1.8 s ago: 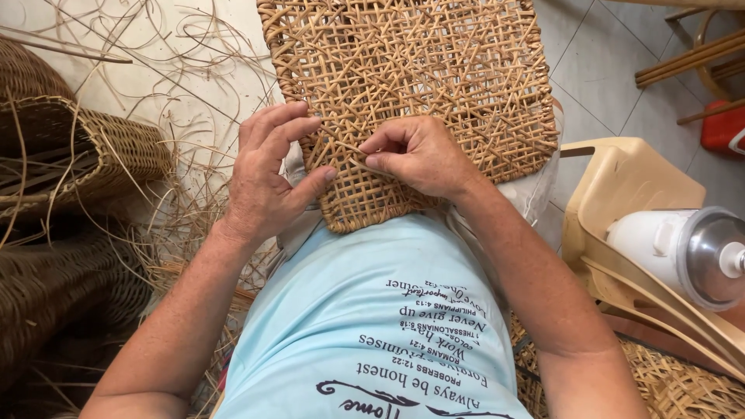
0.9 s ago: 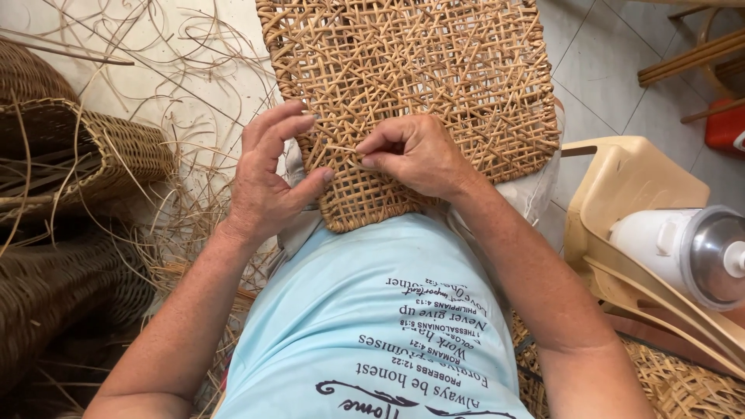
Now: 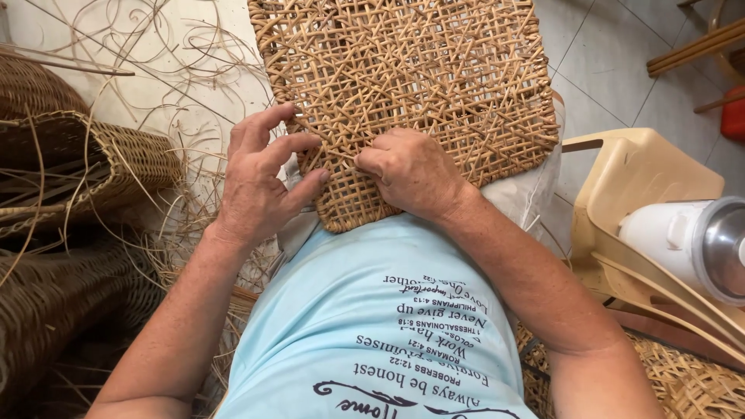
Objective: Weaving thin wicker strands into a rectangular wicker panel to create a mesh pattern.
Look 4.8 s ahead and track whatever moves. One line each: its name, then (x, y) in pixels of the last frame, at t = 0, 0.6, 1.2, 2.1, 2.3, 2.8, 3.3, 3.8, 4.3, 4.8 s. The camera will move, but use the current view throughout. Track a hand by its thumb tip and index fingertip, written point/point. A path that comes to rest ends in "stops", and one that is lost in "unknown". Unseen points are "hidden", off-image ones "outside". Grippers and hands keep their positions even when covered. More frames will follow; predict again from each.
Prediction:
rectangular woven wicker panel: (407, 79) (406, 83) (403, 80) (397, 82) (394, 80) stops
thin wicker strand: (343, 157) (344, 163) (344, 146) (386, 177) (389, 133) (338, 114) (308, 107) (307, 129) (370, 120) (347, 126)
left hand: (326, 172)/(317, 141) (327, 172)/(315, 140) (340, 146)/(331, 132) (335, 160)/(323, 118) (323, 174)/(279, 101) (322, 178)/(274, 111) (319, 176)/(259, 105) (312, 122)/(311, 107) (343, 126)/(340, 117) (321, 136)/(321, 123)
right hand: (359, 163)/(364, 170) (363, 165)/(364, 170) (360, 157)/(343, 153) (348, 133)/(344, 142) (348, 119)/(345, 131) (323, 121)/(329, 137) (308, 126)/(321, 129) (323, 137)/(324, 144) (331, 139)/(351, 144) (328, 141)/(315, 132)

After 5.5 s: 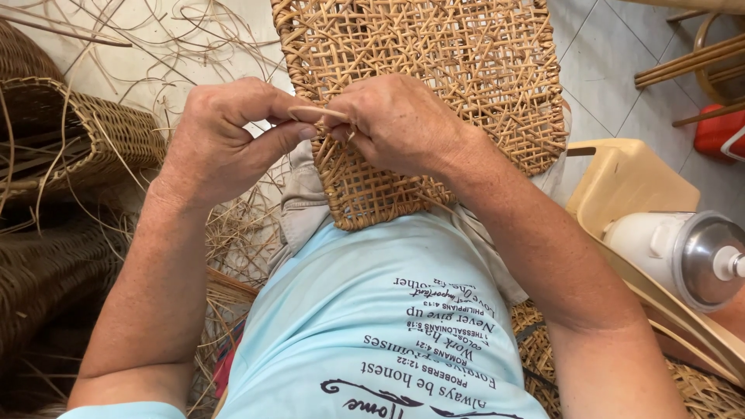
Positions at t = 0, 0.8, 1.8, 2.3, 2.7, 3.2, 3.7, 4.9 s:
thin wicker strand: (328, 113) (394, 180) (423, 174) (418, 176) (419, 169) (409, 194) (369, 139) (392, 175)
left hand: (316, 127)/(323, 112) (319, 159)/(306, 138) (364, 183)/(353, 163) (355, 177)/(349, 158) (325, 156)/(286, 111) (361, 119)/(355, 117) (362, 115)/(347, 115) (331, 161)/(272, 81)
right hand: (343, 130)/(339, 133) (367, 132)/(350, 128) (373, 146)/(363, 141) (361, 149)/(353, 142) (367, 147)/(365, 138) (383, 154)/(373, 134) (370, 151)/(370, 135) (380, 145)/(376, 133)

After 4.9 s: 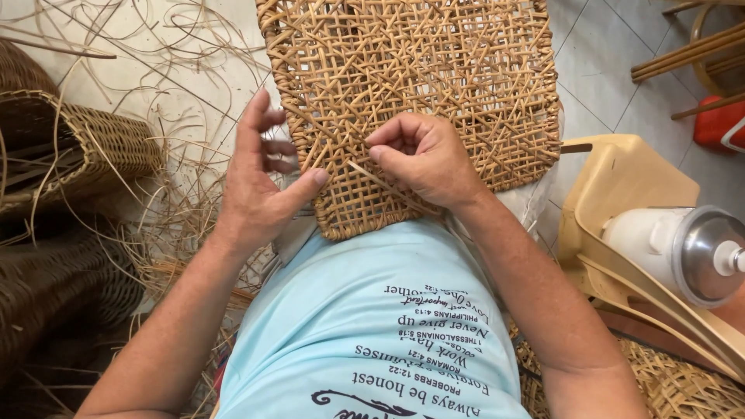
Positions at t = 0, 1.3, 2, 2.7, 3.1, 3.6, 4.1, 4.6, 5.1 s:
thin wicker strand: (384, 183) (360, 153) (364, 165) (364, 167) (361, 165) (340, 158) (373, 164) (380, 160) (379, 160)
left hand: (321, 172)/(259, 92) (329, 179)/(279, 107) (329, 174)/(326, 128) (329, 175)/(324, 128) (330, 177)/(324, 128) (328, 178)/(323, 131) (326, 179)/(321, 132) (332, 174)/(318, 133) (326, 176)/(302, 105)
right hand: (371, 153)/(367, 142) (369, 157)/(371, 157) (363, 161)/(359, 158) (371, 166)/(367, 162) (368, 159)/(361, 160) (354, 165)/(356, 167) (364, 149)/(361, 153) (367, 145)/(364, 145) (369, 139)/(369, 144)

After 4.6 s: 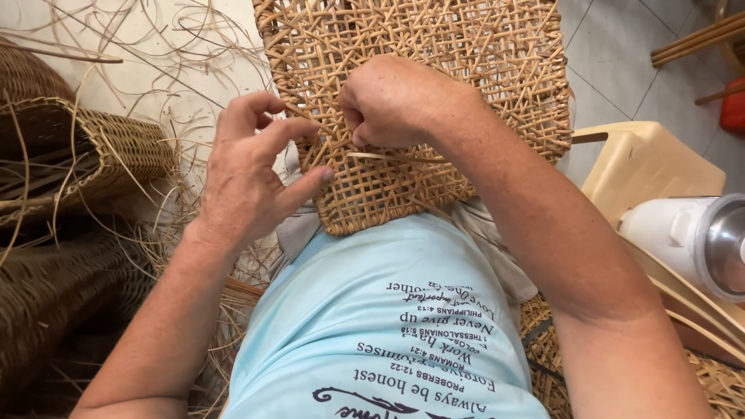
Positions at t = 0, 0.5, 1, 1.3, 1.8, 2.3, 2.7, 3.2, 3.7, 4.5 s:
thin wicker strand: (378, 157) (377, 157) (370, 158) (365, 157) (364, 158) (363, 157) (363, 155) (362, 160) (368, 152) (379, 138)
left hand: (329, 173)/(314, 131) (324, 175)/(297, 104) (320, 171)/(308, 113) (313, 162)/(307, 113) (318, 160)/(307, 114) (331, 149)/(319, 131) (321, 144)/(311, 143) (326, 156)/(323, 140) (309, 161)/(298, 152) (291, 161)/(285, 153)
right hand: (364, 143)/(362, 143) (366, 136)/(366, 141) (368, 131)/(362, 141) (363, 133)/(359, 139) (362, 135)/(360, 139) (367, 127)/(363, 136) (355, 144)/(340, 139) (370, 129)/(354, 140) (390, 135)/(381, 136) (351, 170)/(348, 116)

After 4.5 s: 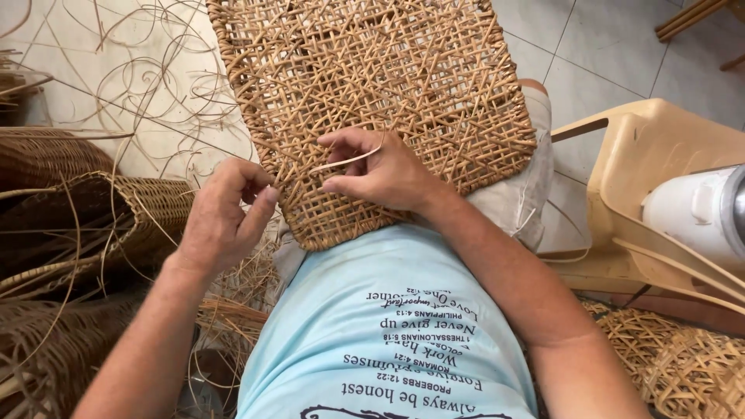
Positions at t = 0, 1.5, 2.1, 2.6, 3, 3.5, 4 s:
thin wicker strand: (349, 159) (221, 148) (301, 162) (228, 133) (233, 136) (228, 167) (259, 145)
left hand: (274, 191)/(269, 185) (149, 103)/(128, 87) (277, 140)/(295, 153) (141, 58)/(160, 75) (280, 171)/(267, 152) (276, 155)/(272, 151) (266, 141)/(259, 143)
right hand: (325, 191)/(318, 144) (320, 176)/(316, 179) (316, 178)/(318, 175) (317, 174)/(326, 177) (333, 150)/(322, 148) (314, 174)/(310, 162) (323, 164)/(314, 160)

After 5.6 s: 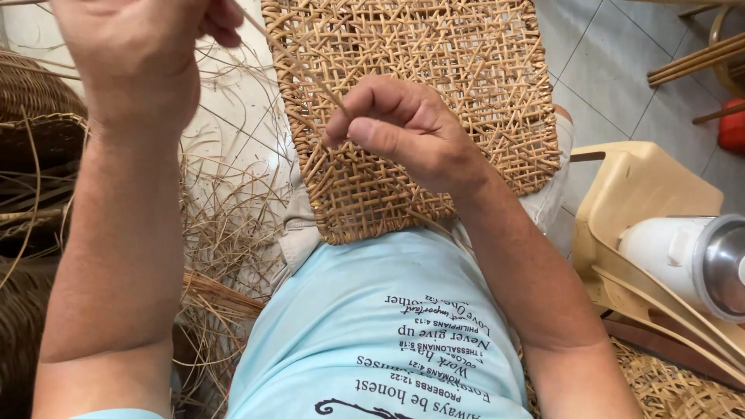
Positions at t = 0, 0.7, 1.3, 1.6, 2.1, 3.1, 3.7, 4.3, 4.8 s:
thin wicker strand: (314, 79) (338, 107) (366, 201) (368, 207) (364, 199) (362, 197) stops
right hand: (355, 128)/(333, 125) (350, 135)/(346, 123) (378, 165)/(362, 161) (380, 169)/(364, 165) (364, 147)/(361, 154) (364, 140)/(351, 142) (351, 138)/(339, 140) (344, 120)/(342, 123) (343, 121)/(342, 124)

